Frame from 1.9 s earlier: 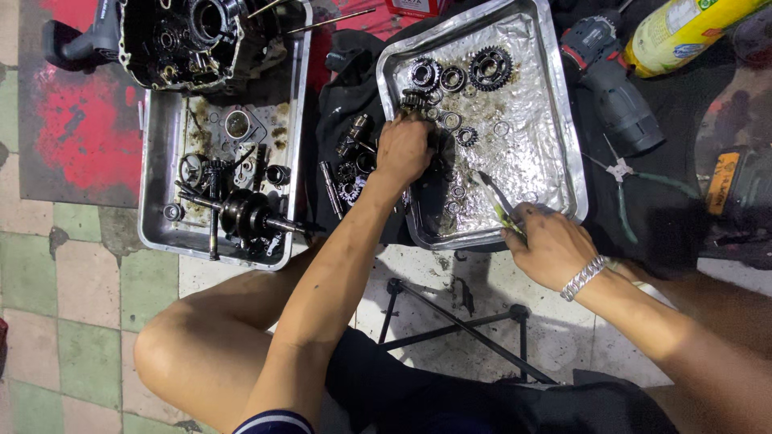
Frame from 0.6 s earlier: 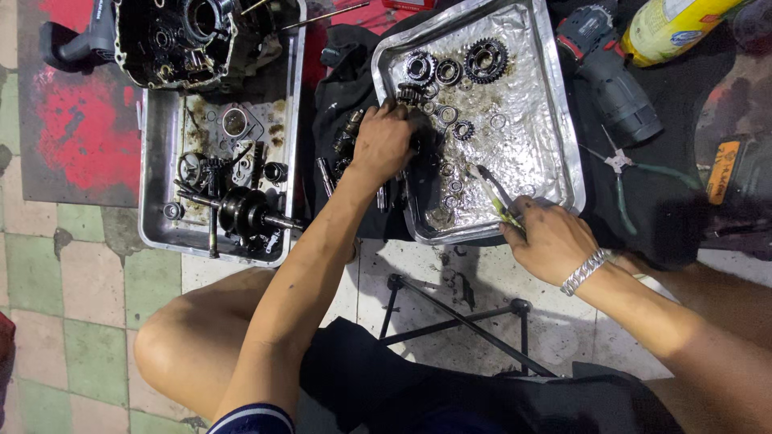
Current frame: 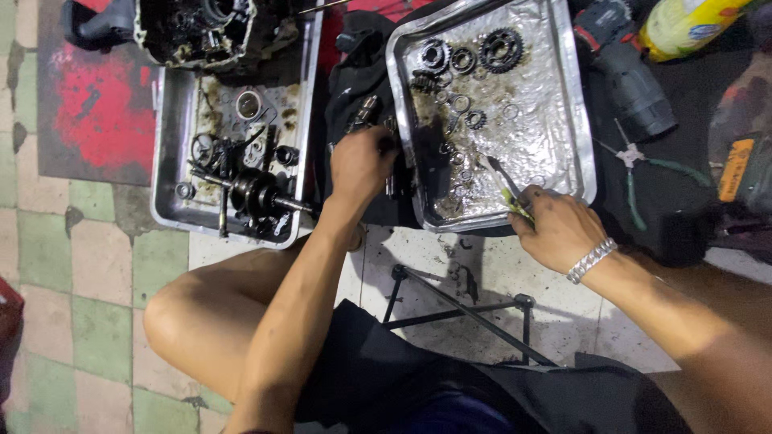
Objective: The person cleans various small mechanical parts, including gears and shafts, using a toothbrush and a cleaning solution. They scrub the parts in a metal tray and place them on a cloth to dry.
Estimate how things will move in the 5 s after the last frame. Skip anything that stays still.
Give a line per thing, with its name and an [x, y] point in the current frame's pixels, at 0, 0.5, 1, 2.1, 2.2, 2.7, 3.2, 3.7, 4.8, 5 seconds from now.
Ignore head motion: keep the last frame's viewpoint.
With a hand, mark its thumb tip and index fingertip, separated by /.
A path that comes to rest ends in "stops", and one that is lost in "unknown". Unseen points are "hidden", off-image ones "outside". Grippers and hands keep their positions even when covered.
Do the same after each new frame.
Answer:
green and white toothbrush: [507, 190] [503, 194] [504, 192] [560, 131] [566, 128] [571, 132] [562, 141] [562, 142] [542, 155] [531, 163]
left hand: [393, 154]/[390, 139] [393, 193]/[391, 184] [408, 182]/[408, 171] [469, 186]/[463, 159] [481, 187]/[478, 162] [535, 193]/[547, 166] [513, 121]/[513, 102] [516, 123]/[512, 101] [388, 174]/[387, 158] [379, 201]/[376, 179]
right hand: [515, 217]/[527, 207] [511, 219]/[525, 208] [513, 218]/[525, 208] [564, 170]/[584, 162] [571, 168]/[594, 160] [573, 169]/[592, 158] [565, 173]/[582, 164] [565, 175]/[583, 167] [547, 189]/[565, 178] [534, 193]/[549, 183]

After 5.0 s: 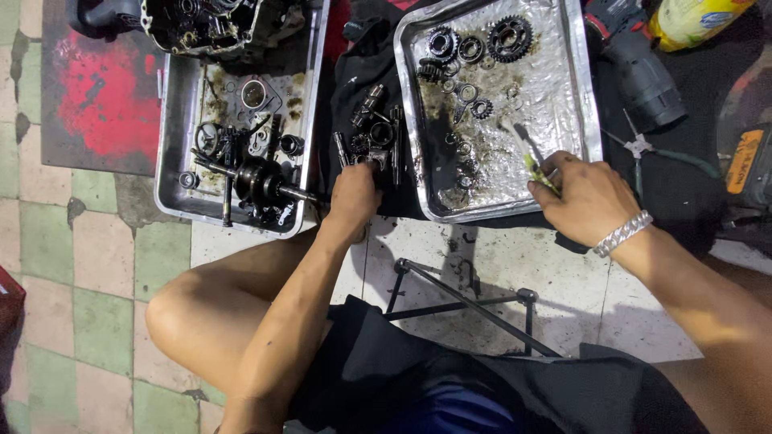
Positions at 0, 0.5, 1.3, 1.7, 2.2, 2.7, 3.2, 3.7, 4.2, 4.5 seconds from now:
green and white toothbrush: [531, 157] [531, 161] [530, 158] [531, 159] [531, 161] [530, 164] [522, 168] [516, 171] stops
double gear cluster: [431, 71] [431, 71] [431, 71] [431, 71] [431, 71] [431, 71] [431, 71] [431, 71] [423, 76] [351, 74]
left hand: [378, 193]/[375, 171] [449, 147]/[450, 134] [447, 137]/[444, 135] [461, 152]/[461, 137] [460, 157]/[466, 139] [461, 164]/[460, 145] [380, 167]/[376, 156] [381, 163]/[374, 153] [423, 89]/[420, 60] [356, 89]/[345, 67]
right hand: [533, 187]/[549, 177] [534, 190]/[551, 181] [539, 192]/[553, 181] [539, 191]/[554, 182] [540, 193]/[555, 183] [536, 194]/[551, 185] [532, 199]/[547, 186] [525, 199]/[540, 187] stops

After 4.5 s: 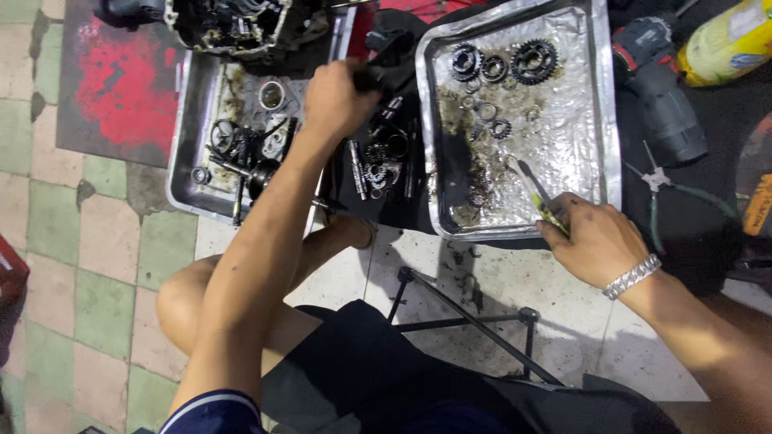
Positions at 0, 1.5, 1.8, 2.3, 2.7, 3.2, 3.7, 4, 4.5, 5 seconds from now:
green and white toothbrush: [534, 197] [529, 202] [530, 204] [529, 206] [528, 206] [524, 197] [526, 190] [527, 185] [495, 205] [445, 209]
double gear cluster: [372, 80] [357, 131] [357, 131] [357, 131] [357, 131] [357, 131] [357, 131] [357, 137] [461, 245] [484, 238]
steel bushing ring: [486, 112] [486, 112] [486, 112] [486, 111] [484, 117] [376, 198] hidden hidden hidden hidden
left hand: [376, 95]/[367, 72] [462, 102]/[459, 88] [485, 122]/[477, 92] [475, 119]/[474, 103] [489, 127]/[477, 96] [387, 201]/[373, 182] [371, 195]/[365, 164] [360, 183]/[356, 159] [430, 274]/[452, 239] [452, 259]/[462, 221]
right hand: [541, 226]/[553, 212] [539, 232]/[550, 225] [538, 233]/[549, 224] [535, 237]/[548, 226] [536, 239]/[550, 232] [530, 232]/[540, 220] [535, 225]/[551, 214] [534, 223]/[550, 211] [495, 256]/[482, 246] [508, 255]/[502, 232]

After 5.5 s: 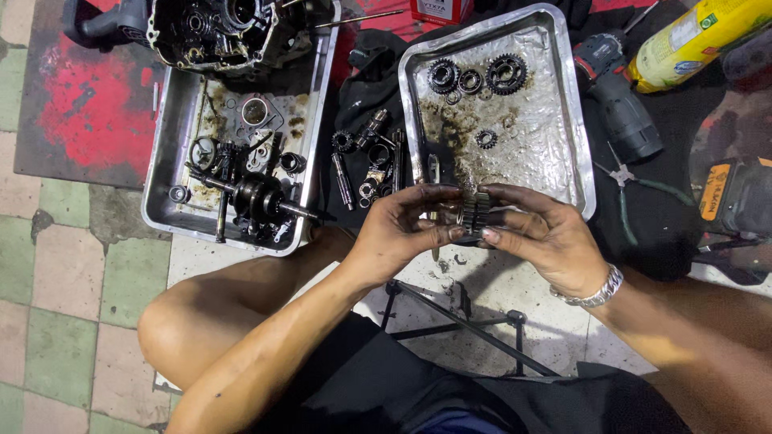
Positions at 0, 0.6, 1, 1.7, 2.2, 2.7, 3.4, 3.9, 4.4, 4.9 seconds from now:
double gear cluster: [474, 215] [478, 224] [455, 235] [345, 142] stops
medium steel gear: [443, 76] [443, 76] [443, 76] [443, 76] [443, 76] [441, 76] [346, 97] [348, 116] stops
small wide-bore gear: [470, 81] [470, 81] [470, 81] [470, 81] [470, 81] [470, 81] [470, 81] [470, 81] [471, 80] [370, 80]
left hand: [455, 236]/[458, 194] [467, 254]/[460, 200] [462, 255]/[447, 214] [361, 187]/[352, 150] [399, 154]/[388, 127] [442, 98]/[438, 50] [361, 109]/[365, 87] [445, 82]/[450, 58] [464, 93]/[471, 66] [383, 98]/[376, 81]
right hand: [493, 240]/[488, 192] [507, 250]/[492, 197] [490, 245]/[472, 229] [489, 240]/[490, 227] [489, 155]/[482, 121] [484, 151]/[484, 133] [478, 157]/[482, 143] [485, 158]/[487, 144] [485, 154]/[488, 142] [481, 152]/[485, 135]

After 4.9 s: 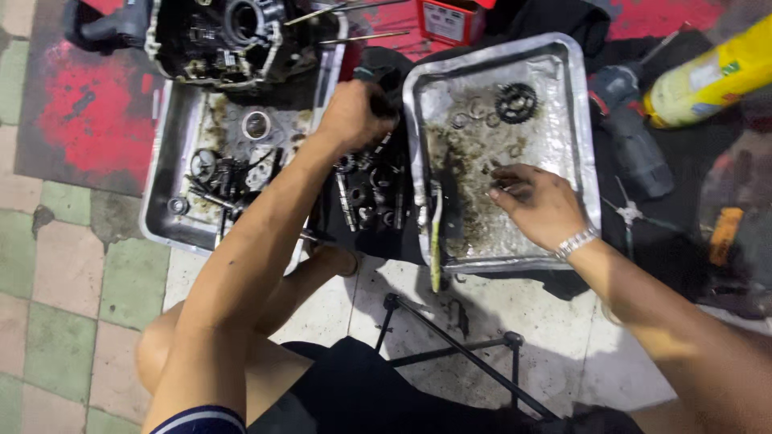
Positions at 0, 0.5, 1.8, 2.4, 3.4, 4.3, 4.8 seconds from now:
small wide-bore gear: [381, 106] [361, 132] hidden hidden hidden hidden hidden
large steel gear: [515, 102] [515, 102] [453, 222] [445, 234] [432, 230] [385, 181] hidden
small silver pinion gear: [507, 184] [377, 109] [385, 124] stops
left hand: [394, 126]/[387, 108] [369, 151]/[366, 134] [431, 249]/[435, 206] [419, 258]/[433, 228] [418, 250]/[415, 236] [380, 185]/[367, 180] [430, 140]/[431, 131]
right hand: [492, 194]/[497, 174] [381, 126]/[369, 111] [482, 227]/[454, 201] [476, 232]/[449, 224] [436, 244]/[443, 225] [423, 239]/[425, 226] [510, 140]/[521, 125]

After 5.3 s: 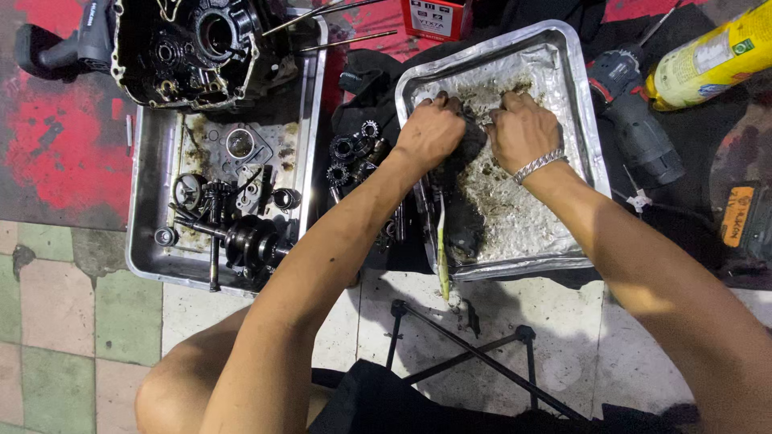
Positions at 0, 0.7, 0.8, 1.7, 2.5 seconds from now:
green and white toothbrush: [442, 244] [442, 244] [442, 244] [442, 244] [382, 192]
splined steel washer: [457, 115] [450, 119] [444, 133] [356, 237] hidden
small steel washer: [490, 118] [485, 120] [480, 132] hidden hidden
left hand: [450, 131]/[446, 130] [445, 122]/[448, 105] [446, 135]/[447, 122] [361, 239]/[364, 226] [389, 256]/[379, 252]
right hand: [493, 129]/[499, 124] [493, 128]/[495, 115] [486, 138]/[491, 125] [452, 257]/[473, 249] [578, 232]/[632, 216]

